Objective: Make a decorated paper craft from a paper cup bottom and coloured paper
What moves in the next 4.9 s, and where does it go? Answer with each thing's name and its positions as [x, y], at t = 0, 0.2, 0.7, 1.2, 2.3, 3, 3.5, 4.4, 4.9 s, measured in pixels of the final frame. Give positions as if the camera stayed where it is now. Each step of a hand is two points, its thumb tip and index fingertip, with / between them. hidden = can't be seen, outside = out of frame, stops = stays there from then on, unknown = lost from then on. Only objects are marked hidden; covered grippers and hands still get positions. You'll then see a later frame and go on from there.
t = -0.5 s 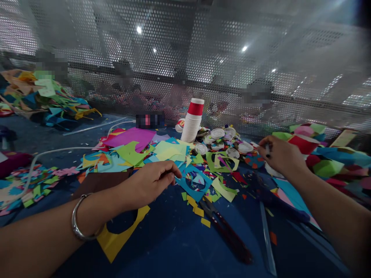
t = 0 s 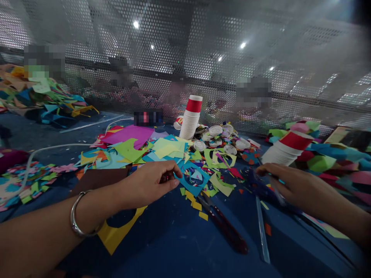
slim pen with translucent barrel: [262, 172] [261, 186] [242, 185] [240, 184] [240, 184] [240, 184] [240, 184] hidden hidden
red and white paper cup: [194, 106] [194, 106] [194, 106] [194, 106] [197, 106] [199, 94] [199, 107] [184, 150] [189, 156]
dark red-handled snips: [223, 222] [223, 222] [223, 222] [223, 222] [223, 222] [223, 222] [223, 222] [226, 197] [213, 185]
left hand: [179, 182]/[181, 180] [179, 186]/[182, 182] [170, 169]/[172, 168] [159, 148]/[161, 148] [198, 93]/[194, 95] [204, 86]/[199, 82] [186, 94]/[183, 99] [176, 148]/[179, 147] [186, 165]/[182, 146]

